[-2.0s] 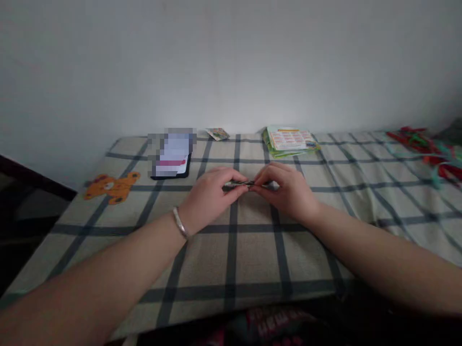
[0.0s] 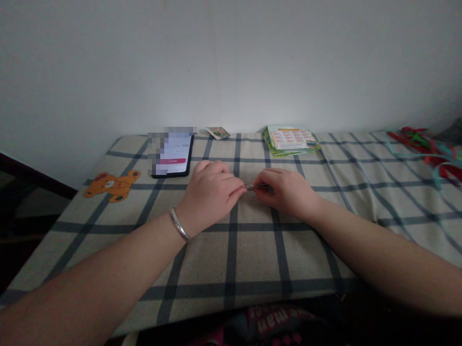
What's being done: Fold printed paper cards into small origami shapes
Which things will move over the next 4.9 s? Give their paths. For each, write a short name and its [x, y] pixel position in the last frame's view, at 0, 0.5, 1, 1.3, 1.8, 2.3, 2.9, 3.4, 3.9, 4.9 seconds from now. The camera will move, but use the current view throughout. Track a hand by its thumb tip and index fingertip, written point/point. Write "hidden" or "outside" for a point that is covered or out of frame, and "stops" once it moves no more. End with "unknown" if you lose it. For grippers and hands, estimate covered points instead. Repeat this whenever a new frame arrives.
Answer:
small folded paper origami piece: [250, 186] [246, 182] [245, 180] [246, 179] [249, 178] [248, 183] [248, 179] [247, 174] [250, 145] [236, 124]
left hand: [244, 189]/[238, 193] [239, 185]/[235, 189] [231, 181]/[232, 185] [233, 180]/[226, 184] [234, 183]/[237, 175] [243, 187]/[238, 184] [235, 181]/[235, 184] [233, 182]/[235, 179] [226, 174]/[225, 157] [231, 181]/[240, 176]
right hand: [258, 191]/[257, 189] [260, 186]/[257, 186] [268, 183]/[254, 180] [268, 178]/[257, 176] [264, 182]/[257, 175] [252, 187]/[254, 183] [261, 180]/[258, 181] [265, 177]/[260, 172] [267, 155]/[264, 156] [248, 135]/[244, 127]

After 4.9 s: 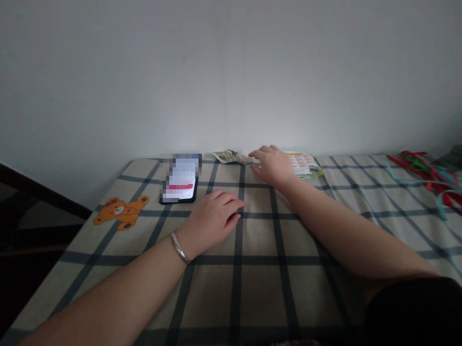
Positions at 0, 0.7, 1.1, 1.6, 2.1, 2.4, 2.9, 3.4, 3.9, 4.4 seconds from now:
printed calendar card: [298, 163] [298, 163] [298, 163] [298, 163] [298, 163] [298, 163] [298, 163] [298, 163] [284, 159] [289, 162]
right hand: [254, 165]/[250, 157] [283, 173]/[284, 168] [284, 175]/[285, 169] [302, 178]/[296, 166] [315, 175]/[306, 172] [314, 175]/[308, 176] [310, 180]/[304, 176] [284, 170]/[281, 168] [290, 163]/[290, 166] [291, 172]/[291, 175]

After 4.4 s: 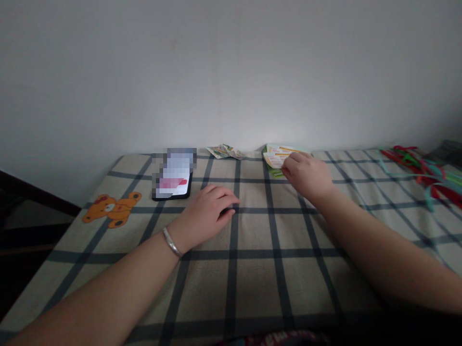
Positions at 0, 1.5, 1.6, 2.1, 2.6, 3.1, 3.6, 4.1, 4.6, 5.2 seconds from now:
printed calendar card: [284, 157] [248, 191] [249, 197] [252, 204] [266, 182] [281, 164] stops
printed calendar card: hidden [233, 214] [231, 214] [226, 210] [248, 211] [249, 208] [248, 207] [246, 208] [242, 206] [243, 209]
left hand: [232, 210]/[241, 206] [234, 201]/[232, 198] [233, 201]/[232, 199] [223, 201]/[225, 183] [221, 205]/[224, 194] [223, 203]/[225, 196] [223, 203]/[225, 196] [220, 203]/[226, 188] [216, 196]/[219, 179] [219, 193]/[217, 189]
right hand: [286, 166]/[286, 170] [254, 205]/[248, 198] [260, 195]/[256, 175] [269, 192]/[263, 180] [288, 170]/[289, 173] [306, 157]/[317, 146] [286, 172]/[285, 169] [277, 195]/[260, 192] [277, 201]/[257, 197] [274, 210]/[260, 204]

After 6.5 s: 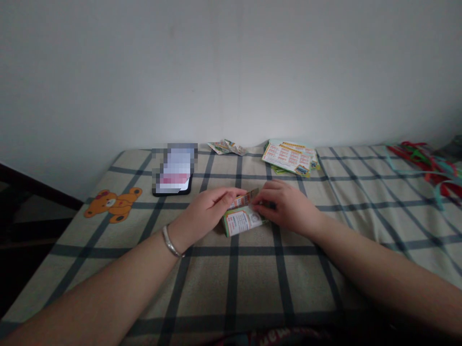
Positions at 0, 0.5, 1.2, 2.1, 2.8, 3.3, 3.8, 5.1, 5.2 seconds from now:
printed calendar card: [243, 214] [245, 211] [248, 209] [248, 206] stops
left hand: [238, 194]/[247, 194] [240, 208]/[245, 187] [239, 202]/[240, 190] [239, 199]/[239, 190] [236, 195]/[236, 191] [236, 196]/[237, 185] [231, 192]/[236, 185] [233, 196]/[238, 192] [232, 196]/[238, 191]
right hand: [256, 208]/[255, 208] [255, 201]/[259, 200] [259, 204]/[258, 189] [258, 204]/[257, 193] [258, 201]/[259, 197] [259, 197]/[260, 191] [258, 196]/[260, 188] [260, 196]/[259, 193] [261, 196]/[259, 193]

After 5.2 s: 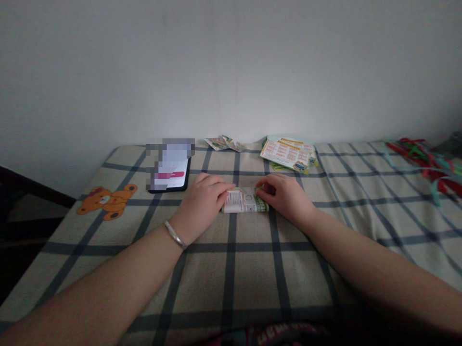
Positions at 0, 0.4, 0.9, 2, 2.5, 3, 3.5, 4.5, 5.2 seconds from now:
left hand: [229, 192]/[235, 187] [229, 193]/[235, 189] [228, 198]/[238, 197] [231, 205]/[237, 197] [226, 209]/[233, 201] [225, 212]/[234, 219] [224, 216]/[236, 221] [227, 218]/[236, 221] [216, 217]/[236, 222]
right hand: [258, 192]/[256, 189] [258, 192]/[256, 190] [257, 196]/[248, 198] [246, 213]/[247, 206] [247, 218]/[241, 215] [248, 219]/[243, 218] [250, 220]/[239, 217] [262, 219]/[253, 221] [276, 219]/[266, 222]

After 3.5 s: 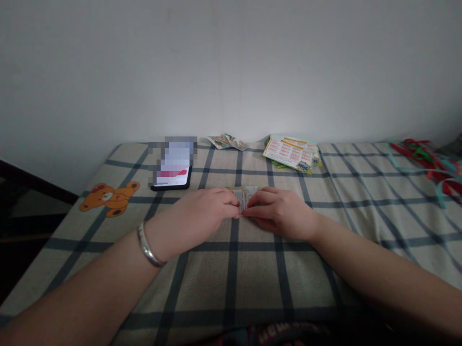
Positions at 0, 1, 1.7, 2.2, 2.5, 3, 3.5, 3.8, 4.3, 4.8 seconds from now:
left hand: [227, 214]/[239, 220] [230, 217]/[239, 220] [219, 216]/[239, 221] [214, 217]/[228, 224] [212, 214]/[225, 225] [225, 219]/[233, 219] [231, 219]/[243, 220] [231, 217]/[242, 218] [222, 213]/[234, 222] [215, 210]/[226, 226]
right hand: [254, 219]/[242, 216] [265, 218]/[256, 220] [279, 218]/[269, 221] [281, 218]/[273, 222] [282, 219]/[276, 223] [264, 218]/[252, 218] [261, 222]/[247, 218] [263, 222]/[249, 218] [269, 219]/[260, 223] [281, 215]/[268, 224]

